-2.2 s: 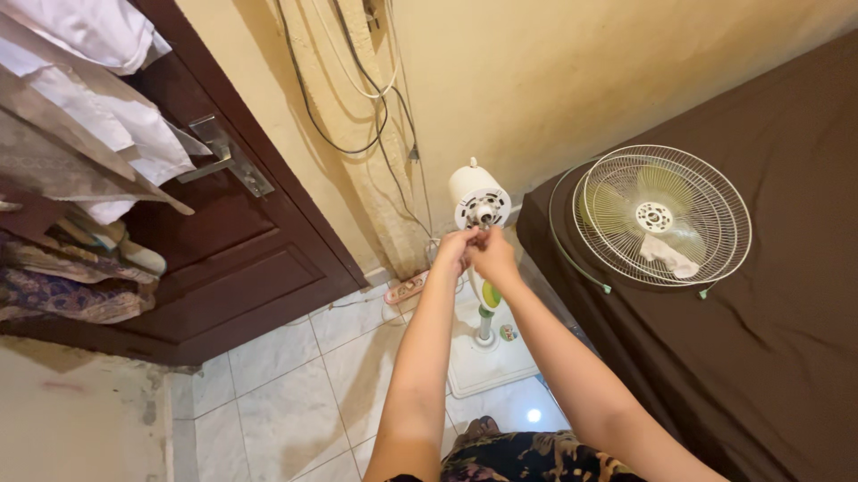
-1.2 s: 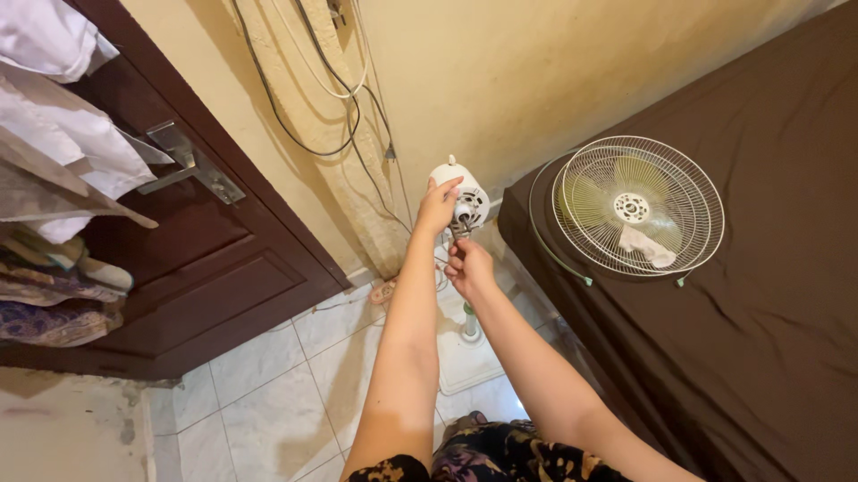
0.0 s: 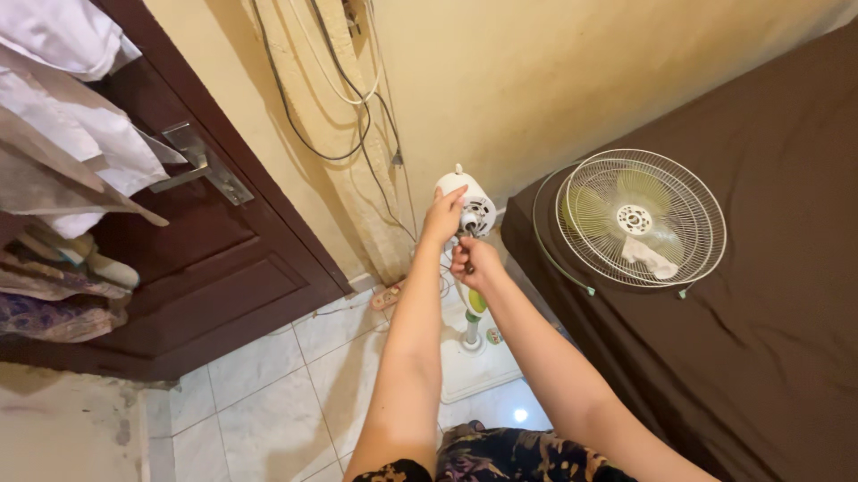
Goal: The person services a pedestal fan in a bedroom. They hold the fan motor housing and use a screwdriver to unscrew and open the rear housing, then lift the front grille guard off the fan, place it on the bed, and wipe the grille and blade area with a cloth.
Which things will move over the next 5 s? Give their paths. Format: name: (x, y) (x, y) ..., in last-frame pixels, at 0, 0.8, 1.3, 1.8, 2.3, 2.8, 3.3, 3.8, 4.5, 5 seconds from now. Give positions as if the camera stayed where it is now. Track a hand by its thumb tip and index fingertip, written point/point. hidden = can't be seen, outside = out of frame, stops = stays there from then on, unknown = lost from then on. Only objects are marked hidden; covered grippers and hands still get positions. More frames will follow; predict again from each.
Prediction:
white wire rear fan grille: (643, 218) (643, 218) (643, 218) (623, 231) (614, 238) (606, 174) (545, 151) (534, 157) (532, 171) (487, 208)
white cleaning cloth: (649, 258) (649, 258) (649, 258) (649, 258) (649, 258) (649, 258) (649, 258) (685, 191) (494, 192) (437, 280)
dark-handled screwdriver: (469, 250) (543, 265) (656, 253) (691, 258) (719, 262) (695, 243) (669, 223) (611, 247) stops
left hand: (465, 191)/(469, 177) (475, 203)/(477, 207) (542, 217)/(543, 215) (544, 241)/(517, 244) (530, 251)/(529, 260) (515, 234)/(511, 239) (457, 221)/(452, 224) (441, 236)/(442, 233) (420, 247)/(434, 238) (367, 264)/(384, 258)
right hand: (457, 233)/(458, 240) (529, 248)/(527, 252) (625, 253)/(621, 249) (682, 257)/(688, 256) (686, 274)/(688, 266) (603, 249)/(603, 234) (623, 240)/(634, 240) (657, 192)/(677, 187) (469, 227)/(452, 202) (449, 301)/(424, 288)

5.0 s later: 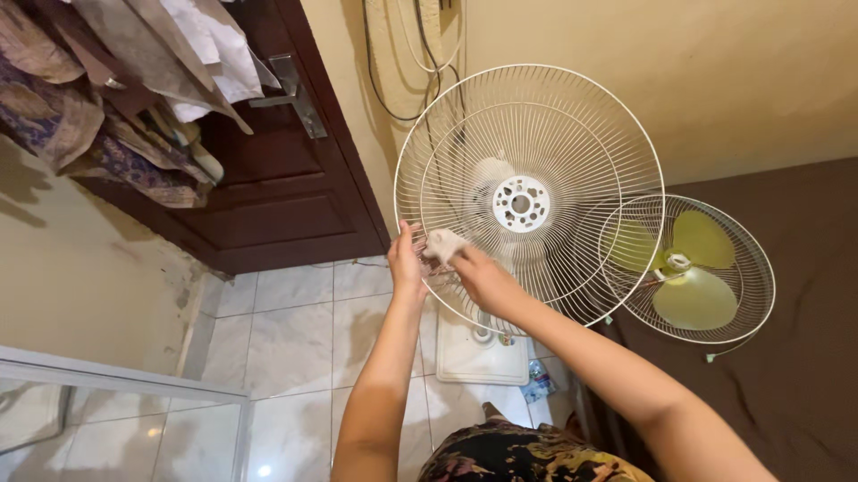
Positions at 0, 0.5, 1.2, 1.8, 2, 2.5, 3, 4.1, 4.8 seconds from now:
white wire rear fan grille: (523, 202) (515, 224) (532, 236) (503, 237) (500, 234) (494, 233) (486, 219) (496, 228) (505, 246)
white cleaning cloth: (444, 245) (447, 237) (416, 242) (501, 203) (471, 245) (484, 227) (452, 250) (446, 332) (445, 249)
left hand: (402, 223)/(420, 225) (392, 250)/(413, 251) (406, 251)/(426, 254) (384, 261)/(406, 261) (381, 265)/(403, 264) (376, 266)/(397, 265) (371, 264)/(393, 260) (381, 259)/(401, 257) (396, 272)/(413, 272)
right hand: (461, 278)/(443, 259) (458, 251)/(453, 247) (433, 263)/(426, 247) (513, 221)/(506, 201) (481, 261)/(474, 238) (495, 233)/(485, 213) (469, 269)/(460, 248) (463, 333)/(458, 326) (458, 258)/(457, 252)

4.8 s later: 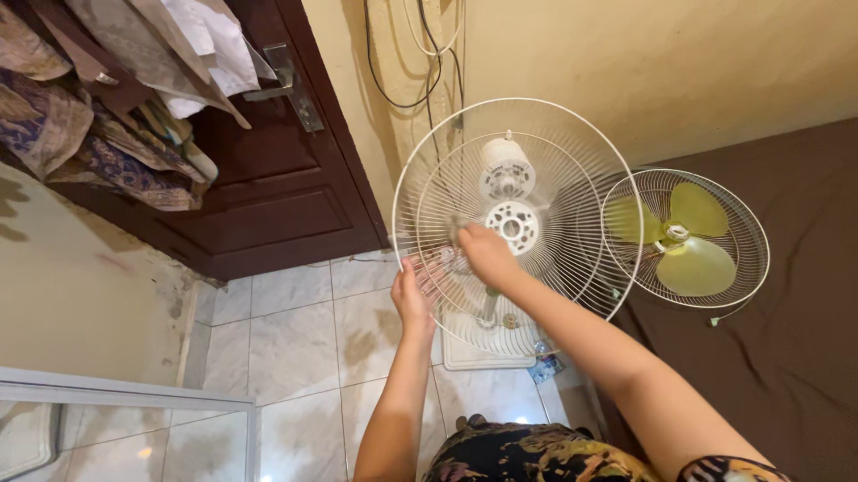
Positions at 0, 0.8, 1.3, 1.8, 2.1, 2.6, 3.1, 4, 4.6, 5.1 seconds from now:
white wire rear fan grille: (512, 228) (489, 203) (498, 249) (507, 224) (506, 215) (509, 216) (512, 217) (527, 221) (522, 231) (513, 224)
white cleaning cloth: (459, 233) (493, 204) (502, 259) (499, 248) (447, 289) (468, 235) (479, 231) (487, 217) (485, 238) (475, 221)
left hand: (403, 262)/(420, 261) (389, 272)/(408, 262) (382, 247)/(401, 254) (394, 262)/(421, 257) (399, 259)/(424, 251) (406, 270)/(428, 262) (410, 266)/(433, 258) (418, 273)/(439, 263) (418, 281)/(440, 273) (403, 265)/(427, 258)
right hand: (464, 244)/(463, 238) (613, 188)/(604, 192) (602, 186)/(598, 185) (499, 262)/(487, 253) (459, 305)/(449, 300) (478, 245)/(468, 235) (484, 246)/(482, 236) (494, 227)/(489, 219) (487, 245)/(479, 234) (632, 205)/(675, 189)

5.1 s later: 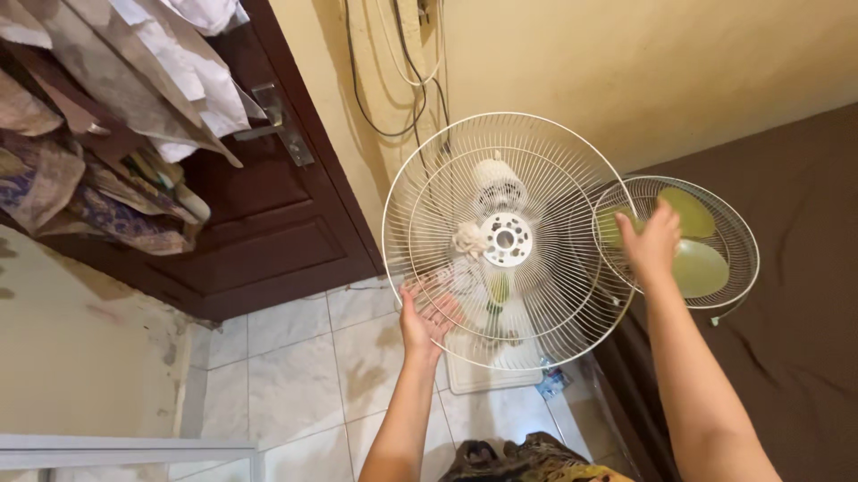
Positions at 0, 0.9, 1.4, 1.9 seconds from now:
white wire rear fan grille: (507, 240) (502, 240) (501, 221) (500, 225)
white cleaning cloth: (469, 240) (467, 256) (430, 258) (476, 230)
left hand: (401, 290)/(425, 280) (386, 276)/(415, 272) (394, 266)/(423, 257) (391, 271)/(417, 264)
right hand: (621, 213)/(660, 195) (589, 195)/(606, 165) (427, 290)/(416, 271) (488, 239)/(480, 227)

